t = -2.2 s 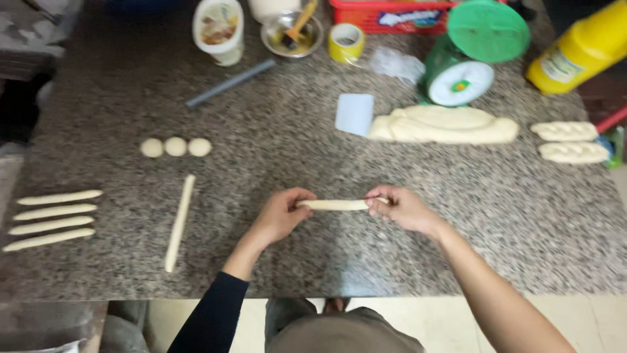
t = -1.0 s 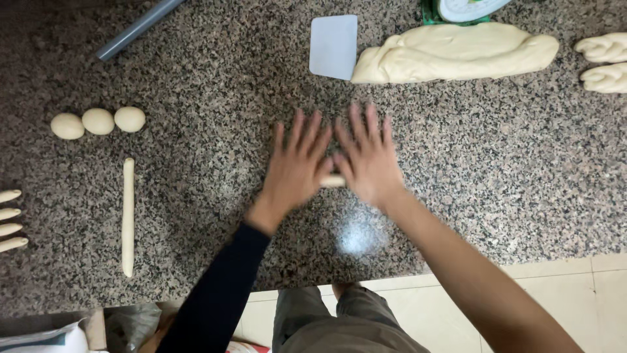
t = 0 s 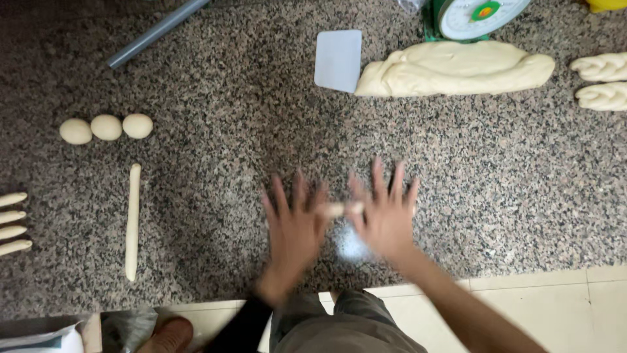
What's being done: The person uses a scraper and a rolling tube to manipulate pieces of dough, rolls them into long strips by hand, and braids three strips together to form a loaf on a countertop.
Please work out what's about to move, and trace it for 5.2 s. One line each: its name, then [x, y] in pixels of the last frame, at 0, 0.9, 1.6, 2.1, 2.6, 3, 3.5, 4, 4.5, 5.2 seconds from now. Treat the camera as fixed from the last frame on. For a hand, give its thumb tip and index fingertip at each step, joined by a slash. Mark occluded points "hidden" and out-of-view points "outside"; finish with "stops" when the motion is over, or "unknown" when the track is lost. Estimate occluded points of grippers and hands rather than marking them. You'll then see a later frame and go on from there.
long dough strip: [338, 209] [333, 194] [338, 218] [223, 223] [107, 215] [106, 208] [148, 196] [170, 211] stops
left hand: [329, 214]/[321, 180] [315, 170]/[299, 137] [297, 235]/[296, 227] [171, 264]/[167, 251] [52, 257]/[54, 241] [51, 266]/[55, 246] [123, 260]/[127, 245] [165, 262]/[160, 255] [184, 258]/[174, 258] [191, 263]/[176, 254]
right hand: [347, 204]/[350, 171] [353, 178]/[359, 142] [380, 227]/[381, 220] [250, 196]/[253, 191] [134, 176]/[138, 171] [103, 159]/[109, 151] [128, 148]/[126, 139] [137, 167]/[138, 163] [137, 169]/[144, 161] [143, 169]/[126, 157]

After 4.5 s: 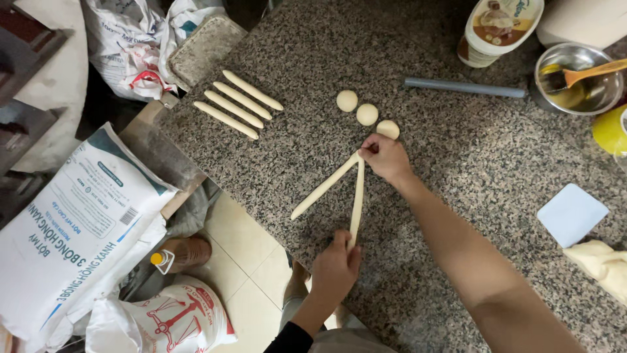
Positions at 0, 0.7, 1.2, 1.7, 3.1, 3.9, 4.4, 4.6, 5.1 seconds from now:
long dough strip: [253, 90] [253, 90] [253, 90] [248, 90] [486, 264] [502, 322] [523, 300] [507, 327] [524, 307]
left hand: [358, 247]/[348, 240] [361, 256]/[351, 239] [292, 207]/[293, 188] [213, 74]/[218, 62] [472, 250]/[478, 242] [537, 337]/[528, 294] [564, 280]/[572, 242] [510, 331]/[525, 299] [564, 299]/[577, 265]
right hand: [360, 152]/[364, 149] [373, 159]/[368, 142] [355, 154]/[366, 158] [284, 110]/[292, 99] [538, 297]/[527, 295] [510, 334]/[541, 309] [585, 295]/[618, 278] [528, 343]/[550, 313] [583, 307]/[608, 286]

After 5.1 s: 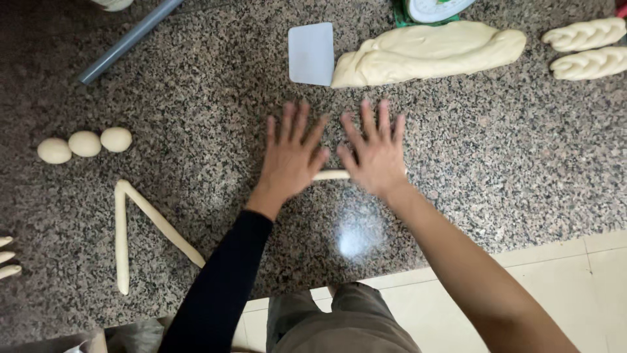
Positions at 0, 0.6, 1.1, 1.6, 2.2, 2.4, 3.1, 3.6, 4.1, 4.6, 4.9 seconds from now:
long dough strip: [165, 226] [165, 226] [165, 226] [165, 226] [165, 226] [165, 226] [165, 226] [165, 226] [145, 233] [120, 243] [92, 255]
long dough strip: [332, 176] [330, 175] [340, 216] [309, 217] [99, 232] [78, 235] [84, 233] [94, 229] [97, 228] [98, 225] [100, 221]
left hand: [329, 152]/[321, 116] [312, 145]/[297, 113] [294, 223]/[288, 195] [276, 243]/[270, 234] [67, 274]/[69, 253] [45, 270]/[52, 250] [46, 272]/[53, 256] [54, 267]/[61, 252] [56, 264]/[61, 247] [65, 259]/[68, 246] [58, 249]/[56, 229]
right hand: [338, 146]/[345, 112] [347, 140]/[359, 104] [383, 218]/[389, 195] [350, 205]/[349, 197] [134, 192]/[139, 188] [115, 192]/[118, 186] [128, 191]/[135, 183] [138, 183]/[145, 180] [134, 185]/[149, 182] [167, 259]/[187, 235] [156, 247]/[175, 242]

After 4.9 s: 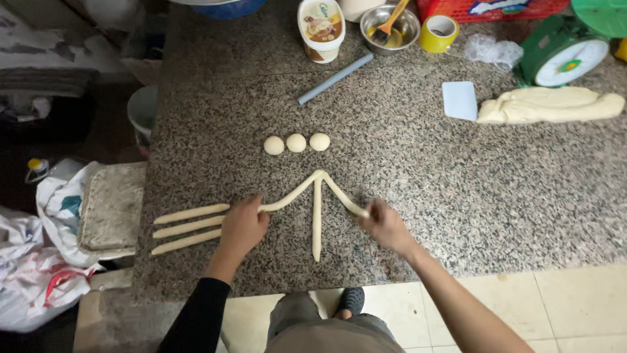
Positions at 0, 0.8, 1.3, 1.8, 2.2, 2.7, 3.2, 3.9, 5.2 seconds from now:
long dough strip: [346, 200] [277, 170] [275, 191] [275, 191] [275, 191] [275, 189] [262, 172] [323, 191] hidden
long dough strip: [316, 218] [316, 218] [319, 214] [343, 172] [337, 171] [314, 202] [296, 204] [287, 205] hidden
long dough strip: [289, 198] [292, 156] [311, 155] [310, 175] [339, 198] [348, 201] [348, 201] [344, 197] hidden
left hand: [263, 213]/[259, 197] [284, 147]/[279, 143] [311, 148]/[305, 146] [318, 179]/[316, 174] [365, 230]/[369, 207] [274, 214]/[266, 208] [279, 183]/[280, 173] [341, 224]/[344, 213] [296, 203]/[293, 194]
right hand: [356, 216]/[363, 217] [282, 197]/[288, 199] [309, 229]/[328, 221] [364, 163]/[362, 162] [351, 163]/[347, 162] [309, 198]/[310, 190] [279, 215]/[278, 207] [352, 211]/[360, 202] [292, 240]/[298, 229]

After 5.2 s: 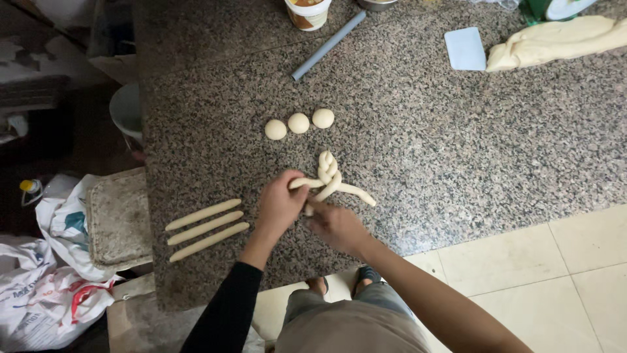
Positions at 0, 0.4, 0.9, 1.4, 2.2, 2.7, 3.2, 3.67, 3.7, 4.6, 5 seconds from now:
braided dough loaf: [329, 175] [329, 178] [327, 182] [332, 183] [332, 184] [330, 187] [337, 188] [335, 188] stops
left hand: [307, 187]/[302, 179] [349, 210]/[345, 194] [361, 217]/[351, 195] [325, 230]/[319, 220] [346, 220]/[341, 211] [359, 236]/[345, 218] [328, 225]/[322, 212] [345, 224]/[341, 219] [345, 224]/[342, 218] [338, 246]/[338, 223] [318, 221]/[323, 206]
right hand: [311, 225]/[314, 213] [363, 203]/[367, 182] [356, 179]/[357, 176] [337, 222]/[335, 207] [358, 227]/[357, 214] [350, 208]/[355, 202] [349, 234]/[345, 219] [353, 243]/[345, 227] [355, 244]/[346, 228] [346, 220]/[347, 216] [340, 216]/[351, 214]

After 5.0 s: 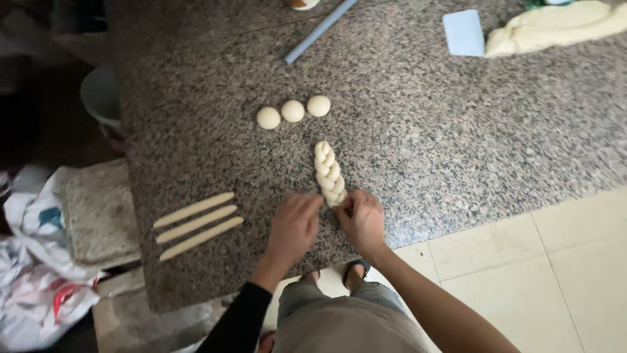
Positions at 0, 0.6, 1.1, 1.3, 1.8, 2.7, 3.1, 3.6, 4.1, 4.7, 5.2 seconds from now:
braided dough loaf: [329, 175] [328, 183] [330, 188] [364, 197] outside outside outside outside outside outside hidden
left hand: [314, 214]/[318, 198] [327, 167]/[324, 156] [326, 183]/[327, 167] [357, 197]/[359, 182] outside/[622, 156] outside outside outside outside outside outside/[366, 337]
right hand: [336, 208]/[348, 206] [336, 211]/[347, 193] [361, 194]/[358, 185] [401, 195]/[388, 190] outside outside outside outside outside outside [433, 213]/[408, 202]

